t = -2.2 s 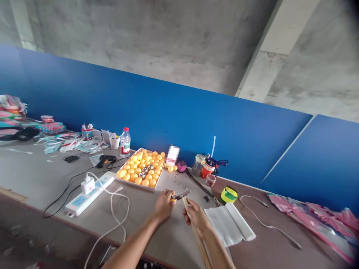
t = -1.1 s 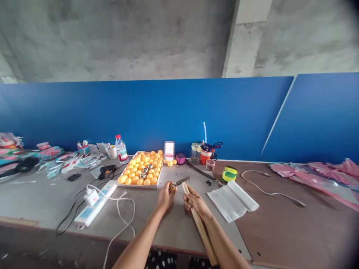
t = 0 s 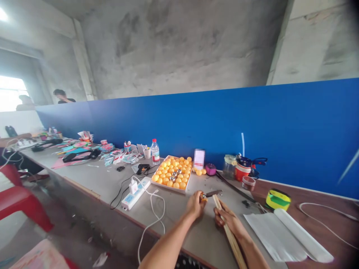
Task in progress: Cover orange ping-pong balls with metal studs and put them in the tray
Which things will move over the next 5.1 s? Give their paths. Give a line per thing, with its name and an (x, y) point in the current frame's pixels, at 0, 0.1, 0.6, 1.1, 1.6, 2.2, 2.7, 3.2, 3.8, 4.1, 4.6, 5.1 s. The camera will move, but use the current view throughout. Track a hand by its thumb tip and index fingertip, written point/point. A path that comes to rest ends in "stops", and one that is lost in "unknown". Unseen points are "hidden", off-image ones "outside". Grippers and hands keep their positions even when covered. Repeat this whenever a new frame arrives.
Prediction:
wooden-handled hammer: (228, 232) (231, 232) (231, 235) (230, 236) (233, 236) (233, 238) (229, 242) (232, 240) (228, 243) (227, 242) (228, 244) (231, 244)
right hand: (220, 208)/(216, 199) (221, 208)/(218, 199) (220, 208)/(218, 199) (219, 208)/(216, 198) (222, 208)/(220, 198) (221, 209)/(218, 198) (216, 212)/(213, 198) (220, 209)/(216, 197) (215, 212)/(212, 199) (213, 214)/(210, 201) (216, 213)/(213, 199) (219, 210)/(218, 199)

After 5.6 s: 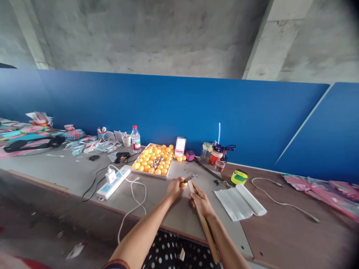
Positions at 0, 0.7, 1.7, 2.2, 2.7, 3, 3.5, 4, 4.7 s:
wooden-handled hammer: (201, 217) (201, 216) (202, 217) (203, 215) (206, 208) (211, 208) (220, 203) (217, 210) (217, 210)
right hand: (192, 192)/(190, 182) (193, 190)/(191, 184) (193, 191)/(190, 184) (197, 188)/(196, 183) (202, 188)/(200, 188) (204, 186)/(204, 184) (210, 182)/(211, 184) (197, 177)/(196, 170) (193, 170)/(195, 166)

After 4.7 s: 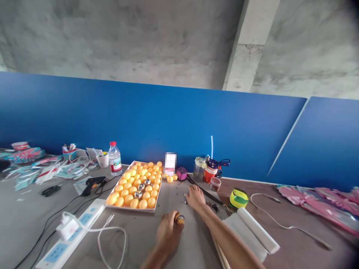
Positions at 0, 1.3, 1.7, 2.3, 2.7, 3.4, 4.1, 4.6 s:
bunch of small metal studs: (187, 200) (179, 194) (180, 196) (183, 201) (184, 205) (189, 208) stops
left hand: (180, 222)/(180, 217) (180, 226)/(181, 217) (180, 225)/(182, 218) (182, 227)/(186, 220) (179, 219)/(181, 211) (181, 220)/(182, 213) (180, 217)/(181, 210) (181, 217)/(180, 210)
right hand: (187, 194)/(189, 187) (179, 191)/(181, 191) (174, 200)/(176, 196) (184, 207)/(179, 205) (188, 214)/(186, 202) (204, 216)/(205, 201) (186, 212)/(184, 207) (195, 211)/(188, 207)

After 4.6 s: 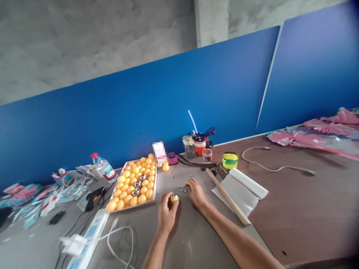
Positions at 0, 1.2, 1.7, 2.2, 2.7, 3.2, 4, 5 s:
orange ping-pong ball with metal studs: (174, 199) (180, 181) (181, 179) (182, 180) (182, 181) (180, 180) (176, 180) (181, 180)
left hand: (176, 200)/(175, 194) (181, 182)/(177, 177) (182, 180)/(180, 177) (183, 181)/(181, 177) (183, 182)/(182, 179) (180, 180)/(179, 177) (178, 179)/(175, 178) (181, 180)/(181, 178)
right hand: (191, 189)/(184, 188) (186, 181)/(186, 181) (187, 180)/(188, 181) (187, 181)/(189, 182) (186, 182)/(189, 183) (188, 180)/(189, 181) (194, 188)/(191, 189) (185, 182)/(187, 184)

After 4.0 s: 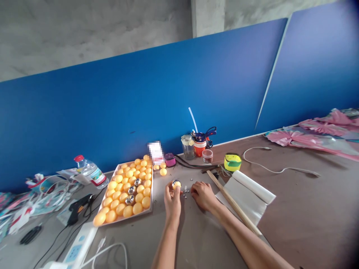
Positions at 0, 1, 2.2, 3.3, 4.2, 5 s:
right hand: (195, 193)/(192, 194) (187, 188)/(189, 190) (194, 185)/(191, 184) (194, 188)/(188, 185) (191, 191)/(189, 193) (187, 188)/(189, 189)

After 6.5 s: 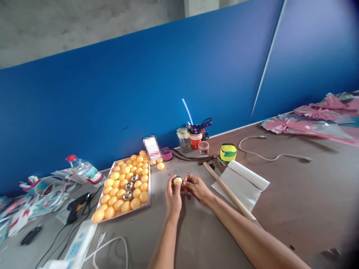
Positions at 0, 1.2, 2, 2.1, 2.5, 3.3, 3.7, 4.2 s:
orange ping-pong ball with metal studs: (178, 181) (171, 179) (169, 179) (170, 178) (169, 178) (171, 179) (177, 178) (177, 179)
left hand: (178, 180)/(176, 176) (169, 178)/(172, 177) (169, 177)/(171, 179) (169, 177)/(171, 179) (168, 177)/(170, 179) (169, 178)/(172, 178) (176, 179)/(177, 176) (178, 180)/(177, 177)
right hand: (182, 182)/(185, 183) (181, 192)/(179, 191) (177, 202)/(174, 200) (176, 201)/(174, 201) (179, 196)/(178, 198) (185, 179)/(186, 178) (182, 182)/(184, 183) (182, 182)/(185, 183)

